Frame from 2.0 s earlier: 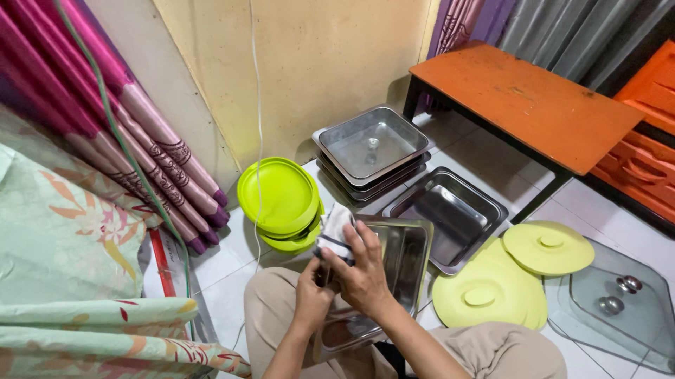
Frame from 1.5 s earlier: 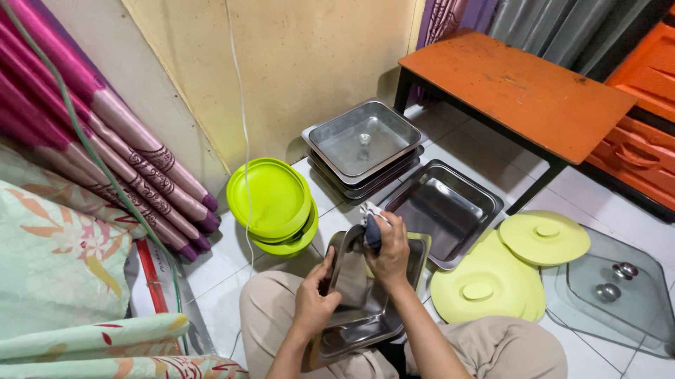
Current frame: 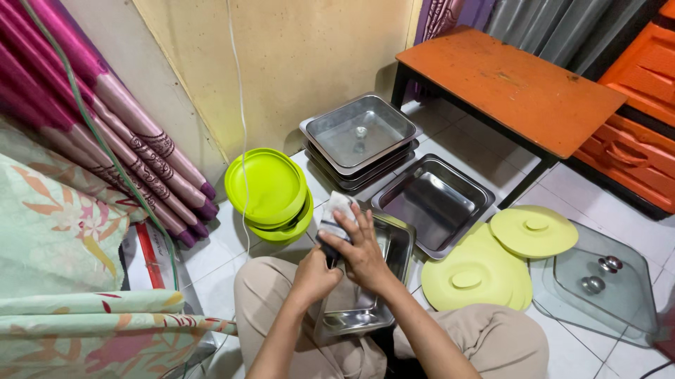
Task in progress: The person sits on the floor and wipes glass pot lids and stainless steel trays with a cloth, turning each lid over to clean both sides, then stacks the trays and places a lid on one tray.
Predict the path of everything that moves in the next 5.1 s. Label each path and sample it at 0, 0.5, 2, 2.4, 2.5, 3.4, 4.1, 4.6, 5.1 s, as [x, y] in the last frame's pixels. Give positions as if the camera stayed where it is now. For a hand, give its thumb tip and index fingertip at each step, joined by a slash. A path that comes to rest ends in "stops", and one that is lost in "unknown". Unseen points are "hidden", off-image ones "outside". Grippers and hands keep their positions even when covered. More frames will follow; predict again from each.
blue and white checked cloth: [335, 219] [392, 223] [392, 244] [368, 244] [359, 240] [343, 313] [348, 289] [343, 236] [337, 291]
left hand: [338, 268]/[332, 247] [333, 274]/[326, 224] [353, 261]/[333, 224] [353, 260]/[333, 226] [356, 259]/[336, 227] [338, 246]/[330, 221] stops
right hand: [343, 250]/[323, 232] [391, 232]/[395, 200] [378, 251]/[397, 218] [364, 234]/[382, 211] [353, 243]/[366, 213] [343, 312]/[333, 281] [348, 290]/[344, 249] [352, 252]/[338, 220] [350, 308]/[332, 278]

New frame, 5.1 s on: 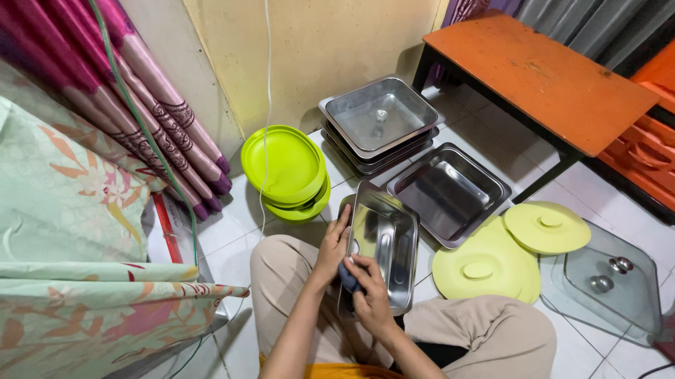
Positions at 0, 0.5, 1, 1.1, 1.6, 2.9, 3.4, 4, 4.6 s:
stainless steel tray: [380, 251] [382, 255] [375, 253] [375, 255] [369, 261] [375, 255] [372, 257] [374, 253] [379, 251]
blue and white checked cloth: [349, 274] [364, 236] [372, 250] [371, 219] [378, 204] [355, 231] [378, 196] [379, 202] [356, 261]
left hand: [352, 226]/[349, 201] [356, 230]/[357, 208] [355, 245]/[342, 204] [353, 249]/[342, 205] [342, 263]/[338, 213] [356, 262]/[355, 216] [357, 266]/[351, 207] [363, 257]/[356, 206] [335, 223]/[343, 207]
right hand: [361, 291]/[345, 261] [369, 252]/[367, 216] [380, 257]/[384, 230] [375, 239]/[381, 213] [378, 211]/[375, 183] [366, 263]/[350, 229] [376, 205]/[375, 178] [380, 205]/[381, 173] [361, 285]/[348, 247]

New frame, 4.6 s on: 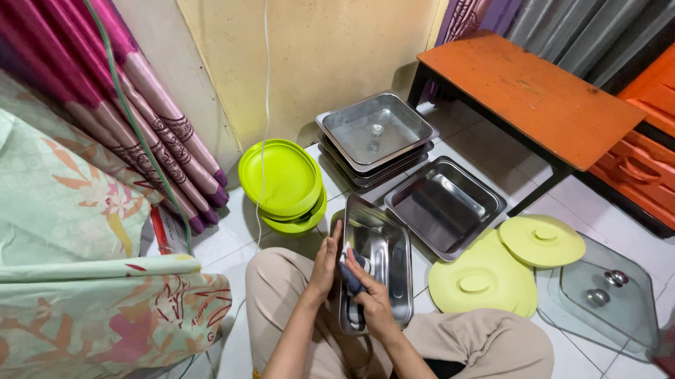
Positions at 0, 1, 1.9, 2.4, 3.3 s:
stainless steel tray: [376, 264] [375, 264] [380, 262] [377, 261] [352, 258]
blue and white checked cloth: [352, 274] [355, 259] [350, 295] [347, 290] [373, 311]
left hand: [331, 235]/[340, 219] [353, 247]/[342, 216] [355, 233]/[347, 212] [354, 233]/[345, 212] [331, 264]/[317, 235]
right hand: [358, 298]/[344, 260] [359, 260]/[358, 223] [352, 309]/[347, 286] [342, 301]/[345, 269] [349, 327]/[346, 303]

